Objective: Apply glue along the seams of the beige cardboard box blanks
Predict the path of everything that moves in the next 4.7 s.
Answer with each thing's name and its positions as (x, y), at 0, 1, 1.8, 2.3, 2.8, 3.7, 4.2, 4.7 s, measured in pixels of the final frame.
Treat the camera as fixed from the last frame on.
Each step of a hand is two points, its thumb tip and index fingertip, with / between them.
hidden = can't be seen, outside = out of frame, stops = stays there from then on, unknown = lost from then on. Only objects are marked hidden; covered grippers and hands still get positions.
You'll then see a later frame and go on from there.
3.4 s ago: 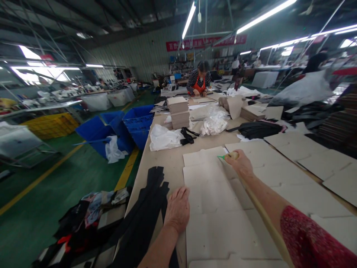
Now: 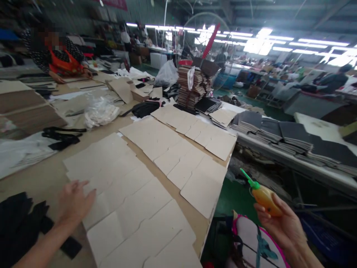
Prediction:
amber glue squeeze bottle with green nozzle: (266, 199) (223, 152) (243, 163) (234, 155) (233, 157) (233, 160) (230, 158) (218, 179)
left hand: (91, 188)/(88, 183) (208, 217)/(194, 197) (209, 217)/(194, 195) (212, 212)/(196, 192) (211, 213)/(196, 192) (210, 212)/(196, 192) (211, 214)/(195, 193) (213, 215)/(194, 194)
right hand: (271, 196)/(264, 190) (224, 147)/(220, 148) (244, 159)/(240, 159) (236, 155)/(231, 153) unknown

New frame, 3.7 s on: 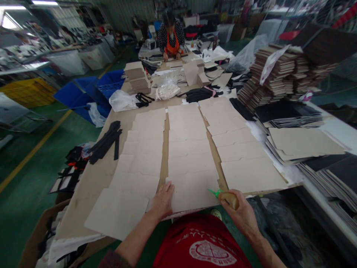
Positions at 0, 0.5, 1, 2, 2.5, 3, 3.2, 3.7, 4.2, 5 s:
amber glue squeeze bottle with green nozzle: (229, 199) (227, 194) (192, 197) (199, 186) (224, 174) (220, 170) (222, 169) (219, 169) (191, 171) (190, 172)
left hand: (168, 210)/(174, 187) (168, 212)/(173, 188) (169, 214)/(172, 187) (170, 212)/(172, 187) (171, 176)/(176, 169) (170, 174)/(175, 169) stops
right hand: (223, 200)/(228, 193) (222, 195)/(228, 189) (190, 202)/(192, 192) (197, 185)/(201, 182) (219, 173)/(226, 170) (215, 171)/(221, 166) (217, 169)/(222, 164) (214, 169)/(221, 166) (187, 173)/(192, 166) (186, 174)/(191, 168)

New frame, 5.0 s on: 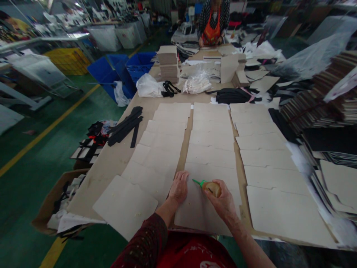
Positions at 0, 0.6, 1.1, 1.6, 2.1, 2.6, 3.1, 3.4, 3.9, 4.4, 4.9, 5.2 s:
amber glue squeeze bottle with green nozzle: (211, 188) (246, 177) (242, 173) (244, 174) (219, 166) (211, 161) (212, 162) (221, 151) (242, 152) (241, 147) (241, 149) (228, 142)
left hand: (185, 181)/(190, 175) (184, 181)/(191, 170) (184, 181)/(191, 170) (184, 181)/(191, 170) (185, 181)/(191, 171) (185, 181)/(191, 170) (185, 181)/(191, 170) (185, 180)/(191, 171) (190, 163)/(193, 159) (192, 148)/(197, 145) stops
right hand: (207, 190)/(212, 183) (241, 174)/(249, 174) (237, 172)/(245, 169) (237, 172)/(246, 170) (215, 166)/(221, 162) (207, 161)/(212, 156) (209, 162)/(213, 157) (220, 149)/(222, 149) (238, 150)/(245, 151) (236, 146)/(242, 146) (236, 148)/(242, 147) (225, 141)/(230, 140)

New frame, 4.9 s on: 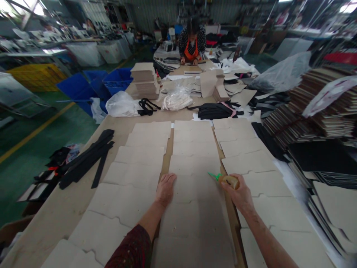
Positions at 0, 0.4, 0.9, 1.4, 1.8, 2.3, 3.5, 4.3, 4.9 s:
amber glue squeeze bottle with green nozzle: (229, 182) (213, 174) (195, 174) (196, 175) (218, 161) (225, 160) hidden (195, 153) (205, 148)
left hand: (172, 182)/(178, 176) (171, 182)/(177, 176) (171, 183)/(177, 176) (171, 182)/(177, 176) (170, 182)/(177, 174) (170, 182)/(176, 174) (170, 182)/(176, 175) (171, 170)/(176, 165) (171, 162)/(176, 154)
right hand: (223, 182)/(230, 177) (208, 175)/(215, 170) (190, 177)/(195, 169) (191, 177)/(196, 170) (214, 160)/(221, 158) (220, 160)/(226, 157) unknown

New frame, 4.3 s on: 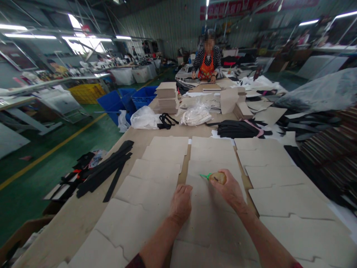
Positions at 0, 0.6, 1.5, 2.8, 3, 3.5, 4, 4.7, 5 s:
amber glue squeeze bottle with green nozzle: (218, 178) (229, 172) (245, 165) (211, 159) (212, 157) (211, 159) (233, 149) (238, 148) (238, 147)
left hand: (187, 194)/(194, 189) (187, 183)/(194, 175) (186, 182)/(193, 175) (188, 177)/(191, 170) (188, 170)/(192, 163) stops

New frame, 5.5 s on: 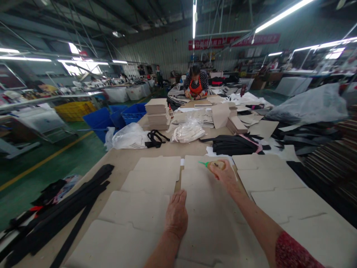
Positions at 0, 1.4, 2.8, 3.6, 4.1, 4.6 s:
left hand: (181, 203)/(187, 192) (186, 197)/(186, 189) unknown

